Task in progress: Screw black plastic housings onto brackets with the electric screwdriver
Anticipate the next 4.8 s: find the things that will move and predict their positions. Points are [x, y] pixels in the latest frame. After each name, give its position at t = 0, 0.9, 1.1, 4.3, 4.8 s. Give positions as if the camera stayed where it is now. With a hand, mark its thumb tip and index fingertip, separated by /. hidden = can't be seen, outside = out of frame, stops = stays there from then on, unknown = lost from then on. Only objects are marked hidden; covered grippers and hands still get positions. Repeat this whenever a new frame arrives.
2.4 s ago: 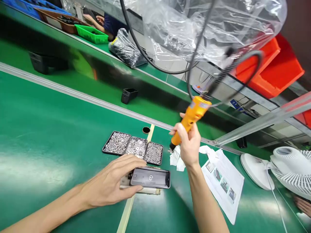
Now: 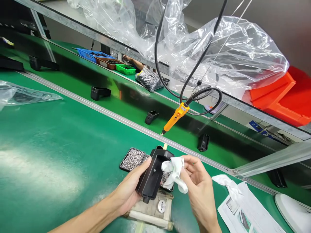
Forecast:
black plastic housing: [154, 173] [152, 172] [154, 173] hidden [158, 122]
black plastic housing: [152, 117] [152, 117] [152, 117] [153, 121] [130, 132]
crumpled white wiping cloth: [175, 173] [148, 192] [152, 187] [189, 184] [191, 184]
left hand: [153, 159]/[160, 163] [153, 162]/[158, 163] [152, 163]/[158, 163] [171, 110]/[172, 108] [130, 140]/[134, 124]
right hand: [178, 165]/[179, 159] [158, 177]/[155, 183] [158, 178]/[156, 185] [201, 182]/[200, 176] [201, 187]/[201, 179]

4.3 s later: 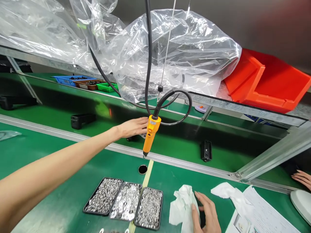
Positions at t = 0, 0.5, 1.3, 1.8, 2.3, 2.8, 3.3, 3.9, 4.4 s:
black plastic housing: [133, 136] [87, 166] [105, 187] [103, 192] [106, 189] [106, 189] [107, 190] [108, 193] [108, 195]
left hand: [148, 121]/[149, 119] [81, 175]/[84, 153] [104, 202]/[93, 179] [102, 203]/[92, 183] [105, 201]/[95, 181] [103, 202]/[94, 182] [102, 203]/[94, 183] [99, 209]/[96, 184] [104, 206]/[95, 185]
right hand: [195, 203]/[195, 193] [194, 214]/[192, 202] [150, 208]/[149, 208] [155, 208]/[152, 212] outside outside outside outside outside

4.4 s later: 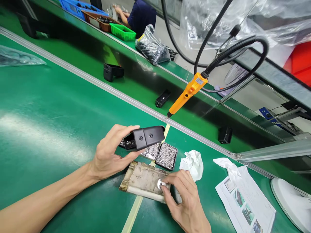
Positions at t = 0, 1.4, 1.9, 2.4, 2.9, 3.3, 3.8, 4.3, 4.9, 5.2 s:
black plastic housing: [148, 137] [171, 180] [162, 186] [160, 185] stops
small metal washer: hidden hidden hidden hidden hidden hidden hidden [153, 143] [155, 165] [157, 181]
left hand: [142, 144]/[140, 126] [156, 186]/[169, 164] [148, 189]/[161, 171] [148, 196]/[159, 166] [152, 201]/[161, 165] [151, 147]/[152, 150] [151, 144]/[151, 147] [153, 141]/[153, 145] [160, 178]/[160, 184] [150, 177]/[155, 181]
right hand: [166, 185]/[164, 184] [181, 193]/[190, 171] [171, 198]/[178, 176] [169, 201]/[176, 174] [171, 202]/[176, 174] [192, 195]/[182, 170] [186, 184]/[182, 168] [186, 182]/[181, 168] [185, 180]/[179, 169] [188, 181]/[182, 169]

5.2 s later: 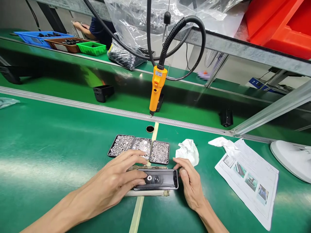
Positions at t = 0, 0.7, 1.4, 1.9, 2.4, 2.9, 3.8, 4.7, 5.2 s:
orange electric screwdriver: [157, 89] [157, 89] [157, 89] [164, 98] [218, 119] [203, 118] [188, 123] [182, 125] [178, 124]
small metal washer: [149, 178] [157, 179] stops
left hand: [141, 176]/[148, 179] [144, 172]/[153, 164] [126, 148]/[128, 150] [124, 142]/[128, 144] [150, 157]/[151, 160] [151, 160]/[154, 165] [148, 160]/[150, 166] stops
right hand: [183, 170]/[174, 160] [182, 169]/[174, 160] [174, 122]/[174, 113] [156, 103]/[161, 94] [199, 109]/[188, 116] [179, 118]/[173, 124] [171, 124]/[166, 126] [163, 122]/[162, 129] [161, 121]/[158, 126]

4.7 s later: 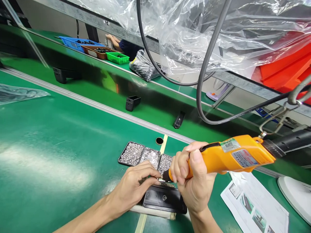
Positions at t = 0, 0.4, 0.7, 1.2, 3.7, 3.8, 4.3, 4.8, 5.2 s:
orange electric screwdriver: [221, 157] [216, 154] [209, 145] [183, 120] [179, 120] [179, 120] [202, 126] [215, 180] [207, 178]
black plastic housing: [164, 199] [164, 199] [164, 199] [167, 190] [167, 191] [168, 192] [165, 199] stops
small silver screw: [160, 180] [160, 179] [158, 168] hidden hidden hidden [163, 155] [155, 204] [155, 202]
left hand: [159, 177]/[162, 182] [159, 175]/[162, 181] [159, 178]/[164, 173] [165, 198]/[168, 182] [166, 200]/[166, 182] [166, 199]/[166, 183] [166, 221]/[167, 186] [164, 215]/[165, 188] [164, 217]/[166, 187]
right hand: [195, 147]/[192, 152] [192, 145]/[187, 148] [191, 136]/[188, 140] [170, 115]/[174, 118] [168, 115]/[170, 120] [168, 115]/[170, 119] [187, 119]/[189, 124] [192, 166]/[191, 169] [187, 166]/[185, 169]

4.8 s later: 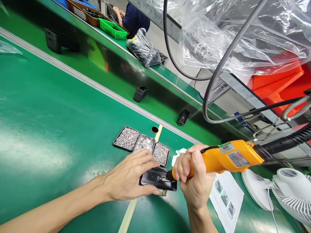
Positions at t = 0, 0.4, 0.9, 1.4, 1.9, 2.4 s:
orange electric screwdriver: [219, 159] [212, 159] [205, 165] [226, 165] [194, 115] [172, 92]
black plastic housing: [158, 179] [158, 179] [156, 179] [157, 180] [167, 172] [146, 146]
small metal washer: [158, 178] [158, 178] hidden hidden hidden [147, 143]
small silver screw: [160, 179] [160, 178] hidden hidden hidden [147, 143]
left hand: [159, 191]/[160, 170] [159, 193]/[161, 169] [158, 189]/[161, 172] [154, 186]/[157, 176] [168, 176]/[171, 164] [146, 132]/[154, 140]
right hand: [196, 149]/[193, 153] [190, 150]/[187, 153] [182, 161]/[181, 167] [199, 155]/[193, 156] [192, 131]/[193, 123] [184, 158]/[182, 153]

